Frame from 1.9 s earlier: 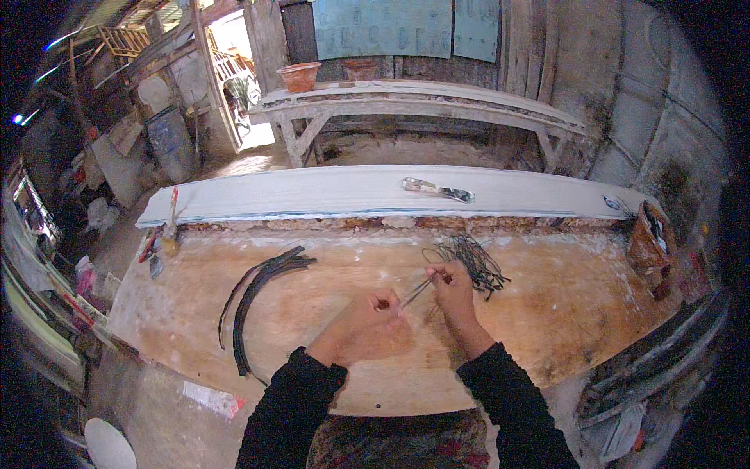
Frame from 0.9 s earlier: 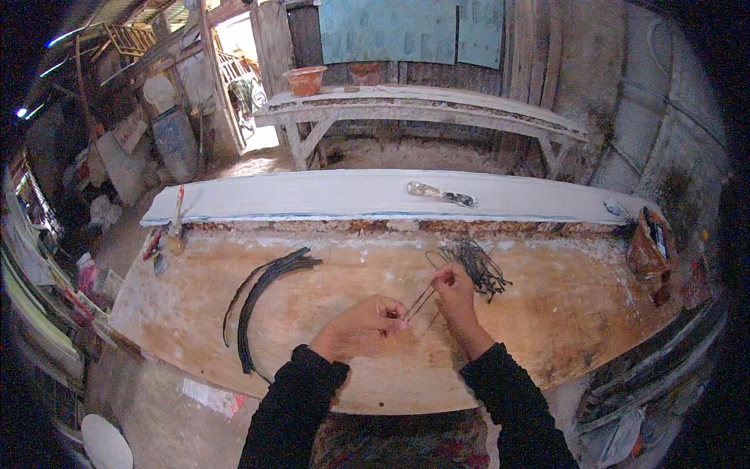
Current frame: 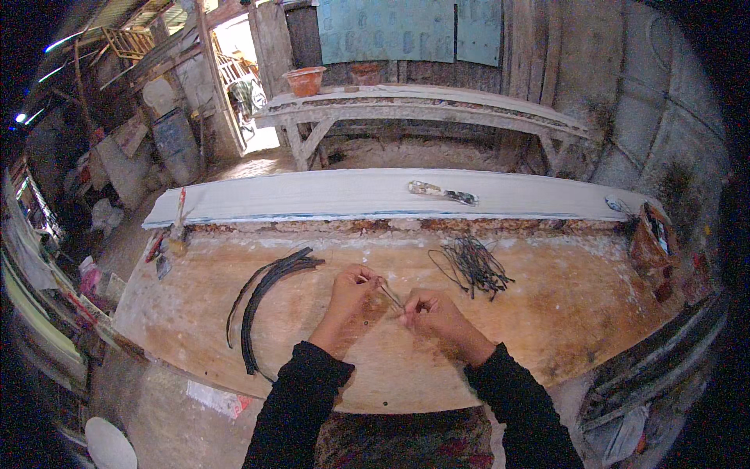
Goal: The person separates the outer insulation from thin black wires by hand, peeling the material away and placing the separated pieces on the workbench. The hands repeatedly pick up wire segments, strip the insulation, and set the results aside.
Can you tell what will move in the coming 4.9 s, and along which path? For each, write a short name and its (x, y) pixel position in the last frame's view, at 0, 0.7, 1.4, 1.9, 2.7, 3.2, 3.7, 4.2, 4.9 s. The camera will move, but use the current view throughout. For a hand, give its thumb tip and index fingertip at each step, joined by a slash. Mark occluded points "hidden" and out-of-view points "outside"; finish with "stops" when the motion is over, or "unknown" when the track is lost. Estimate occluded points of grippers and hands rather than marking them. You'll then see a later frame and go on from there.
thin black wire: (391, 297) (407, 296) (260, 409) (238, 387) (185, 395) (185, 371) (185, 407) (216, 380) (184, 432)
left hand: (377, 280)/(375, 280) (384, 307)/(376, 306) (242, 400)/(238, 397) (237, 423)/(229, 416) (195, 404)/(190, 401) (184, 394)/(179, 393) (183, 392)/(181, 393) (234, 429)/(230, 422) (176, 410)/(172, 411)
right hand: (403, 319)/(408, 318) (432, 286)/(438, 288) (286, 439)/(286, 432) (245, 359)/(240, 351) (191, 403)/(192, 395) (189, 359)/(185, 355) (192, 425)/(184, 422) (206, 357)/(207, 351) (201, 458)/(194, 452)

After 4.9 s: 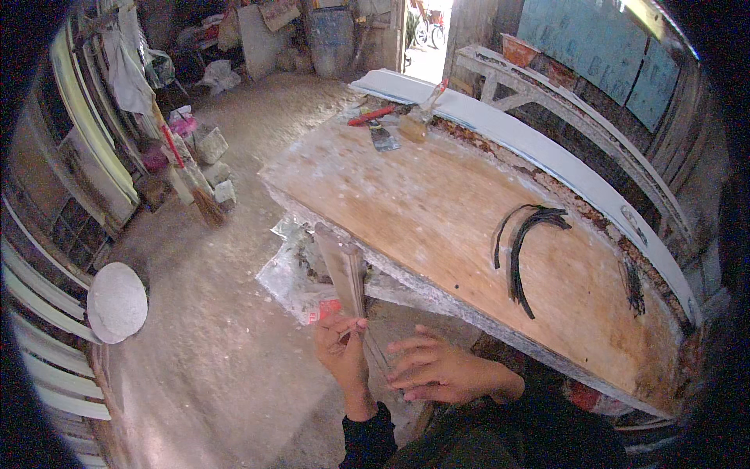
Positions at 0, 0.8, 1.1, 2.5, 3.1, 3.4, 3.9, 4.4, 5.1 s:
thin black wire: (377, 358) (557, 313) (569, 301) (620, 289) (588, 269) (587, 269) (617, 278) (630, 287) hidden
left hand: (364, 322)/(358, 322) (549, 375)/(540, 369) (556, 339)/(550, 338) (613, 307)/(609, 310) (581, 248)/(580, 249) (578, 245)/(576, 246) (570, 240)/(569, 238) (508, 216)/(503, 212) (514, 228)/(513, 222)
right hand: (407, 399)/(391, 388) (552, 275)/(556, 260) (579, 274)/(581, 266) (622, 276)/(625, 271) (595, 291)/(592, 293) (596, 290)/(595, 292) (613, 282)/(613, 282) (629, 287)/(632, 282) (619, 282)/(622, 278)

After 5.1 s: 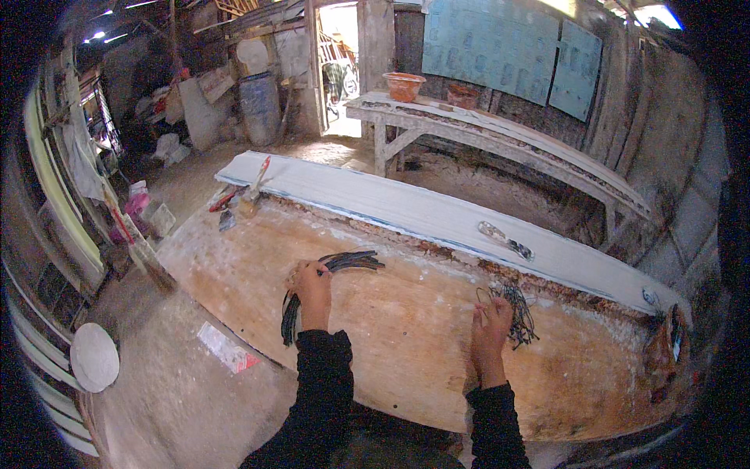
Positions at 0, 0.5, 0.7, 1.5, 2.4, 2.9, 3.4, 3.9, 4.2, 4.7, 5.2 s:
long black insulated wire strip: (316, 269) (441, 315) (440, 319) (450, 317) (451, 318) (453, 318) (452, 318) (452, 317) (449, 324) stops
left hand: (329, 277)/(324, 272) (442, 303)/(441, 300) (441, 306)/(440, 305) (450, 315)/(447, 310) (451, 322)/(451, 316) (449, 324)/(454, 317) (449, 323)/(454, 319) (447, 317)/(452, 312) (452, 328)/(455, 322) (449, 326)/(454, 311) (449, 315)/(453, 314)
right hand: (478, 312)/(482, 307) (444, 318)/(439, 318) (446, 317)/(442, 319) (454, 314)/(452, 317) (457, 313)/(453, 320) (454, 317)/(454, 323) (454, 318)/(455, 321) (458, 315)/(459, 320) (457, 315)/(456, 322) (453, 321)/(456, 325) (447, 324)/(449, 325)

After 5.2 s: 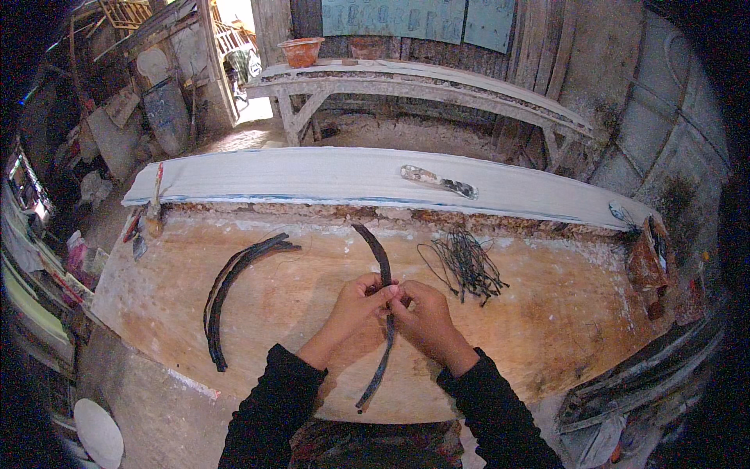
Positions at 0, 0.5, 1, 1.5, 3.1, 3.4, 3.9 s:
left hand: (392, 288)/(397, 285) (386, 283)/(389, 282) (384, 287)/(390, 278) (386, 289)/(390, 281) (388, 293)/(383, 290) (388, 289)/(387, 284) (385, 284)/(381, 277)

